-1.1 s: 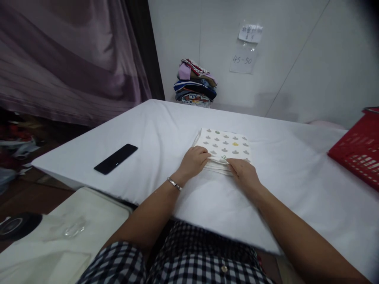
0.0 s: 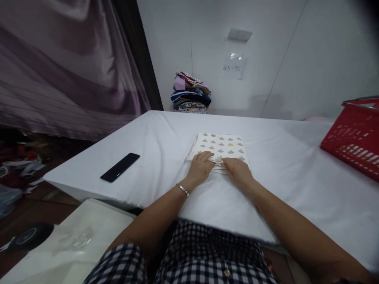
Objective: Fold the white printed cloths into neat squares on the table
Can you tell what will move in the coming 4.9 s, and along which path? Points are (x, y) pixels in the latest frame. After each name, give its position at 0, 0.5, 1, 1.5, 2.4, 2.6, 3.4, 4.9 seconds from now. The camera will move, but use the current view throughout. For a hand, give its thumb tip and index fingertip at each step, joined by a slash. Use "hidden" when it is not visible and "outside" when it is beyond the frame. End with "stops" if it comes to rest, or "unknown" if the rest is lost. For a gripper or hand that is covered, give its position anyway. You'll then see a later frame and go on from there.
left hand: (214, 165)/(214, 167) (213, 165)/(214, 165) (207, 168)/(209, 167) (203, 162)/(206, 163) (201, 162)/(206, 162) (201, 162)/(205, 163) (197, 166)/(202, 164) (193, 162)/(202, 160)
right hand: (224, 164)/(221, 161) (222, 166)/(219, 162) (223, 166)/(220, 165) (220, 168)/(219, 163) (221, 166)/(217, 163) (221, 166)/(217, 163) (206, 152)/(207, 146) (226, 167)/(218, 162)

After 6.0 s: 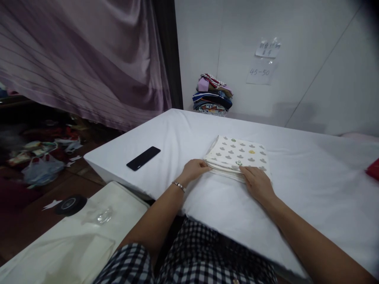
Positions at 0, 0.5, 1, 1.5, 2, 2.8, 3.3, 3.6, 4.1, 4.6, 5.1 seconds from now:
white printed folded cloth: (238, 159) (237, 158) (237, 159) (238, 160) (248, 163) (254, 169) (253, 169) (250, 169) (244, 161) stops
left hand: (210, 169)/(206, 171) (206, 168)/(207, 169) (212, 164)/(213, 166) (210, 153)/(206, 151) (225, 160)/(215, 155) (226, 149)/(217, 146) (235, 149)/(230, 151) (230, 151)/(225, 152) (222, 154)/(216, 156) stops
right hand: (247, 176)/(239, 168) (248, 178)/(238, 171) (248, 176)/(243, 170) (261, 167)/(268, 162) (277, 168)/(280, 163) (290, 163)/(294, 163) (284, 167)/(289, 163) (282, 163)/(286, 157) (258, 147)/(257, 140) (241, 166)/(241, 157) (236, 154)/(238, 146)

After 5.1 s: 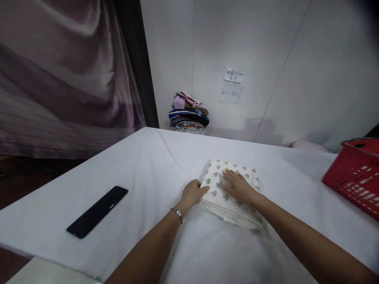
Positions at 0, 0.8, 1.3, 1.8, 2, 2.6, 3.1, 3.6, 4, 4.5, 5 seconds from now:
white printed folded cloth: (231, 190) (231, 192) (231, 193) (231, 190) (231, 190) (242, 199) (244, 204) (240, 202) (240, 201) (242, 200) (230, 189)
left hand: (208, 187)/(201, 190) (208, 187)/(201, 190) (208, 187)/(201, 190) (208, 187)/(201, 190) (208, 186)/(201, 190) (218, 200)/(210, 201) (231, 186)/(222, 173) (232, 179)/(220, 168) (230, 179)/(220, 168) (218, 194)/(208, 189) (209, 183)/(199, 175)
right hand: (223, 186)/(223, 173) (211, 174)/(215, 165) (210, 171)/(212, 164) (234, 180)/(235, 169) (257, 190)/(262, 180) (269, 201)/(271, 188) (247, 190)/(247, 174) (240, 180)/(243, 170) (239, 178)/(241, 170) (269, 204)/(270, 192) (251, 193)/(254, 181)

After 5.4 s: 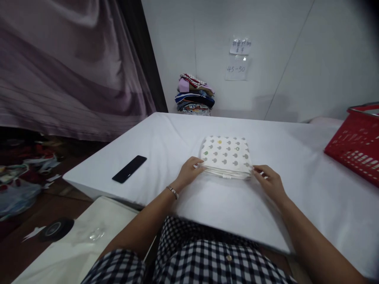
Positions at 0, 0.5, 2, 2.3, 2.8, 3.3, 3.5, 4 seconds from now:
left hand: (204, 167)/(204, 162) (202, 167)/(203, 164) (211, 167)/(213, 168) (210, 168)/(212, 170) (213, 167)/(213, 169) (213, 170)/(212, 169) (213, 167)/(211, 169) (209, 173)/(210, 170)
right hand: (254, 170)/(252, 166) (247, 174)/(245, 166) (241, 172)/(236, 170) (239, 174)/(235, 172) (240, 173)/(237, 171) (236, 175)/(234, 172) (237, 173)/(234, 172) (238, 179)/(233, 173)

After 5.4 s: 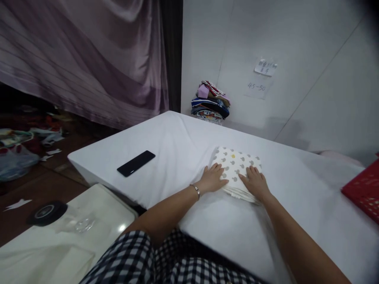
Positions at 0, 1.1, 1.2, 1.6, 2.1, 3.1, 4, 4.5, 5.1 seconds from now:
white printed folded cloth: (236, 173) (237, 173) (237, 173) (237, 174) (237, 172) (235, 160) (237, 160) stops
right hand: (241, 176)/(246, 168) (243, 162)/(248, 157) (244, 162)/(248, 156) (253, 175)/(261, 169) (254, 169)/(262, 165) (258, 176)/(260, 173) (256, 179)/(258, 170) (258, 176)/(253, 177) (254, 178)/(253, 180)

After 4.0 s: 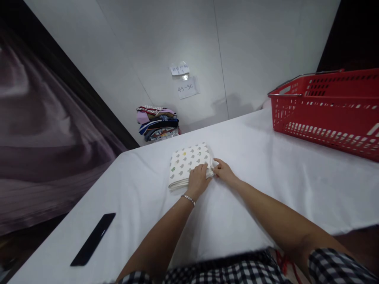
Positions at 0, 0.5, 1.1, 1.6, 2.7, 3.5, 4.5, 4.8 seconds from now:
left hand: (210, 177)/(208, 165) (203, 172)/(201, 161) (209, 170)/(204, 164) (206, 165)/(204, 162) (208, 166)/(206, 165) (190, 163)/(186, 160) (210, 160)/(204, 164) (202, 160)/(202, 163)
right hand: (212, 169)/(212, 159) (211, 166)/(210, 169) (210, 170)/(210, 172) (211, 171)/(211, 173) (211, 172)/(212, 175) (211, 171)/(211, 173) (209, 171)/(205, 169) (211, 168)/(207, 165)

